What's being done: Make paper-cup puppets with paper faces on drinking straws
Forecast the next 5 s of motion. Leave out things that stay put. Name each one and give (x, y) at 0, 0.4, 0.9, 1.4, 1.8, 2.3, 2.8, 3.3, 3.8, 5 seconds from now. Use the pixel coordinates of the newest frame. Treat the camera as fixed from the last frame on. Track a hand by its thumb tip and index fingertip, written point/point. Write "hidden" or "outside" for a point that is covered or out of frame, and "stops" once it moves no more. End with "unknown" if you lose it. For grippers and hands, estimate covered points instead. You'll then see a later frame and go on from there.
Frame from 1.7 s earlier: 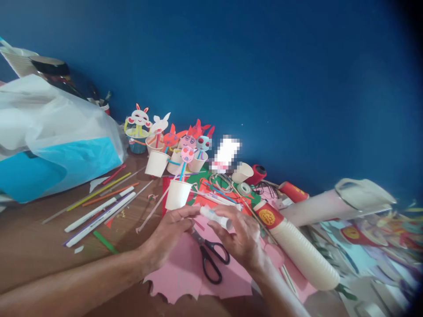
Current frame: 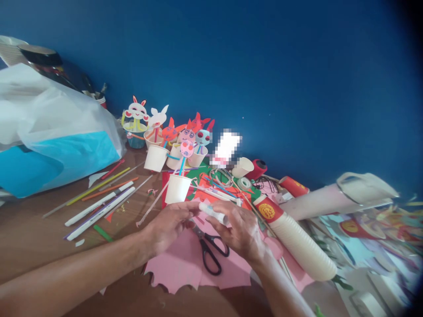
left hand: (194, 216)/(205, 206) (195, 215)/(203, 207) (199, 213)/(205, 209) (197, 220)/(208, 209) (197, 221)/(209, 209) (198, 223)/(211, 208) (199, 222)/(208, 205) (198, 217)/(205, 203) (198, 227)/(209, 206) (197, 203)/(200, 210)

